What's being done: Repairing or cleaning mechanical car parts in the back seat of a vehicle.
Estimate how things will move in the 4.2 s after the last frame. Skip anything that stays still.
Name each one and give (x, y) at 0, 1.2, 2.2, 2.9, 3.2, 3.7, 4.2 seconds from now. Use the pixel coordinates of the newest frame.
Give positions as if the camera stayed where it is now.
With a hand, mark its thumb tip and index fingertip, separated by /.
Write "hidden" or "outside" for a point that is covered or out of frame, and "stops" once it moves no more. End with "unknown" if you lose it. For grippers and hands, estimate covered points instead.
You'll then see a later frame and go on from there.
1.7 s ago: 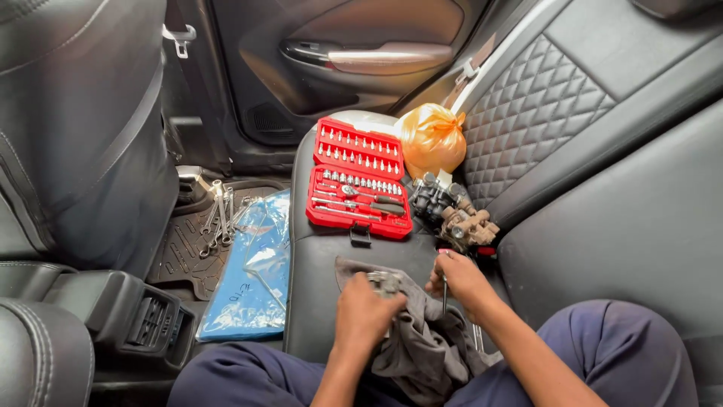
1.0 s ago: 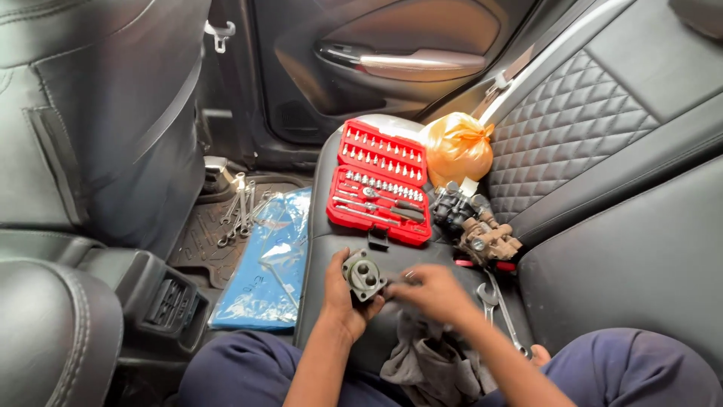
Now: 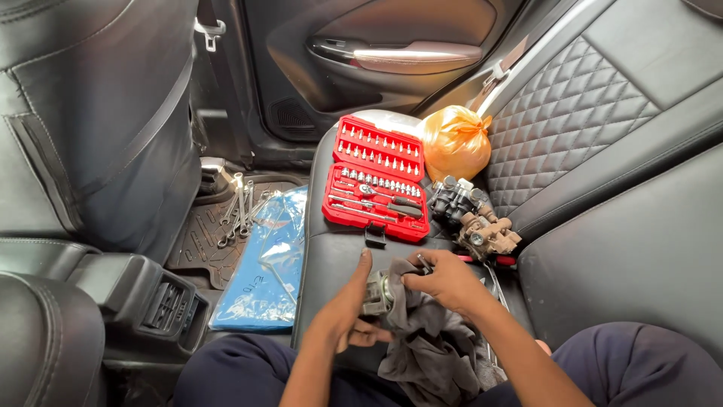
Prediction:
square metal valve block with two bores: (377, 294) (365, 280) (390, 291) (384, 288) (381, 284) (379, 283) (383, 290)
slim chrome rod tool: (423, 263) (399, 276) (424, 283) (421, 282) (420, 276) (415, 278) (404, 279)
left hand: (366, 252)/(391, 290) (388, 298)/(377, 270) (382, 318)/(388, 265) (385, 321)/(382, 258) (384, 321)/(381, 258) (388, 319)/(379, 257) (385, 323)/(387, 262)
right hand: (402, 280)/(402, 273) (405, 284)/(403, 268) (410, 282)/(415, 288) (414, 292)/(418, 276) (413, 290)/(414, 278) (419, 288)/(411, 266) (414, 288)/(417, 280)

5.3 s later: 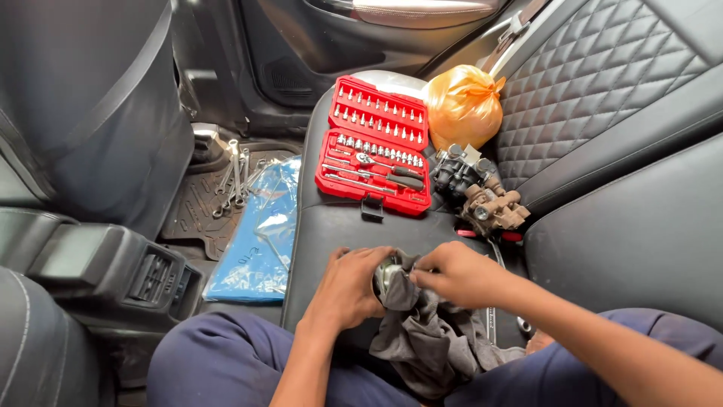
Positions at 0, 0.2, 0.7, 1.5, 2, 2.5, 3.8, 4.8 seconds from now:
grey cloth rag: (429, 333) (433, 332) (434, 329) (431, 326) (423, 330) (422, 337) (425, 335) (435, 320)
slim chrome rod tool: (411, 274) (420, 267) (406, 248) (407, 262) (430, 282) (406, 266) (417, 272) (424, 230)
left hand: (381, 311)/(393, 252) (384, 308)/(391, 247) (380, 304)/(388, 242) (388, 301)/(390, 251) (392, 298)/(397, 246) (396, 290)/(397, 246) (393, 308)/(401, 250) (392, 301)/(395, 241)
right hand: (412, 275)/(420, 278) (411, 272)/(416, 277) (414, 257)/(412, 258) (416, 268)/(420, 261) (414, 270)/(416, 265) (418, 284)/(414, 274) (415, 280)/(421, 282) (421, 257)/(418, 242)

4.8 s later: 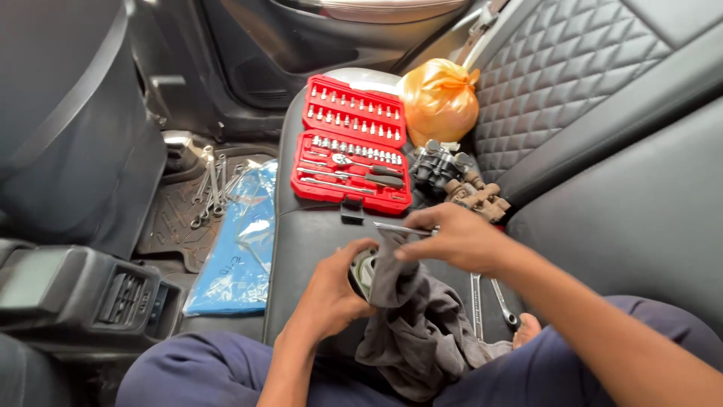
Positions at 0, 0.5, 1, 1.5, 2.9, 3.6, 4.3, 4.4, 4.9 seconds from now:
square metal valve block with two bores: (364, 272) (342, 235) (311, 235) (340, 239) (367, 269) (366, 260) (354, 267) (352, 270) (359, 274)
grey cloth rag: (418, 322) (390, 338) (390, 338) (390, 338) (383, 338) (392, 328) (388, 331) (387, 333) (397, 335)
slim chrome rod tool: (403, 230) (424, 327) (390, 310) (388, 290) (397, 249) (389, 242) (388, 251) (392, 246) (401, 238)
left hand: (375, 305)/(375, 243) (379, 252)/(334, 198) (349, 241)/(291, 202) (376, 246)/(329, 203) (389, 285)/(371, 241) (375, 281)/(373, 242) (374, 271)/(368, 252) (372, 269)/(367, 252) (383, 273)/(374, 251)
right hand: (401, 257)/(399, 242) (428, 321)/(418, 316) (394, 328)/(379, 288) (377, 308)/(378, 281) (391, 273)/(392, 258) (382, 262)/(387, 266) (377, 265)/(383, 258) (381, 273)/(388, 245) (402, 252)/(406, 244)

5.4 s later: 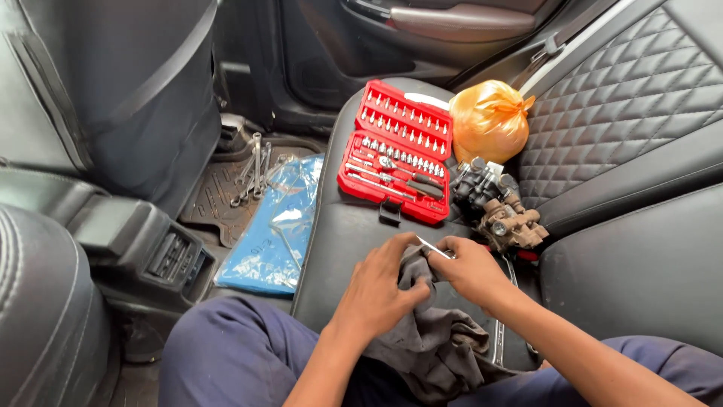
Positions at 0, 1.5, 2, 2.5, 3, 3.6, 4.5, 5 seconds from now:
square metal valve block with two bores: hidden hidden (405, 274) (410, 279) (420, 286) (417, 286) (380, 251) (393, 243)
grey cloth rag: (429, 337) (427, 327) (429, 333) (428, 347) (433, 350) (427, 353) (425, 335) (423, 328)
slim chrome rod tool: (434, 248) hidden (466, 263) hidden hidden hidden hidden hidden
left hand: (422, 283)/(411, 238) (422, 313)/(408, 256) (409, 289)/(409, 268) (407, 267)/(408, 284) (417, 271)/(415, 289) (411, 275)/(413, 286) (373, 237)/(388, 243) (385, 235)/(392, 237)
right hand: (431, 257)/(431, 258) (450, 268)/(451, 263) (461, 275)/(452, 267) (450, 310)/(436, 291) (443, 304)/(443, 305) (459, 330)/(446, 305) (405, 264)/(407, 260) (420, 254)/(427, 256)

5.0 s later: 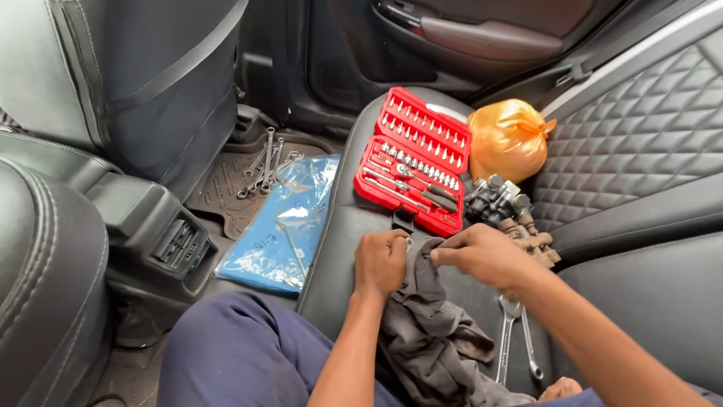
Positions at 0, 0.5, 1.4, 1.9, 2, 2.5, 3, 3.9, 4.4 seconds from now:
grey cloth rag: (432, 328) (432, 319) (436, 321) (438, 314) (439, 316) (429, 311) (435, 315) (441, 328) (441, 313)
slim chrome rod tool: hidden hidden (439, 255) (455, 247) (454, 249) (461, 223) (448, 238) hidden hidden
left hand: (400, 234)/(405, 237) (399, 233)/(408, 234) (398, 236)/(403, 235) (393, 229)/(404, 231) (394, 229)/(404, 232) (376, 227)/(388, 230) (382, 228)/(396, 236) (407, 235)/(413, 237) (397, 229)/(403, 235)
right hand: (435, 256)/(440, 259) (430, 257)/(431, 251) (438, 252)/(438, 269) (446, 254)/(450, 251) (445, 255)/(449, 251) (458, 231)/(458, 227) (440, 245)/(442, 241) (439, 262)/(444, 259) (447, 244)/(445, 251)

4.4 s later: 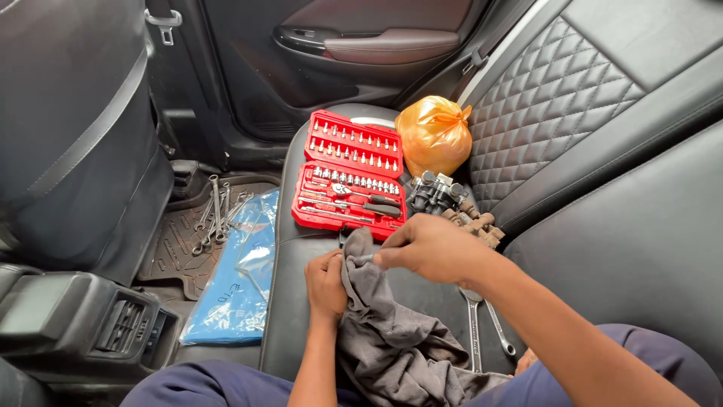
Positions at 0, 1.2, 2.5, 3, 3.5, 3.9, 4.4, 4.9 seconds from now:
grey cloth rag: (393, 328) (383, 341) (375, 338) (390, 315) (397, 296) (374, 310) (393, 295) (391, 297)
left hand: (335, 253)/(345, 256) (329, 243)/(346, 259) (321, 240)/(345, 259) (323, 238)/(347, 257) (323, 238)/(347, 258) (321, 238)/(346, 258) (326, 241)/(349, 260) (314, 244)/(338, 256)
right hand: (376, 260)/(381, 265) (379, 273)/(362, 245) (432, 312)/(452, 275) (433, 214)/(479, 228) (436, 178)/(425, 169) (416, 211)/(389, 227) (408, 211)/(411, 198) (418, 198)/(408, 205)

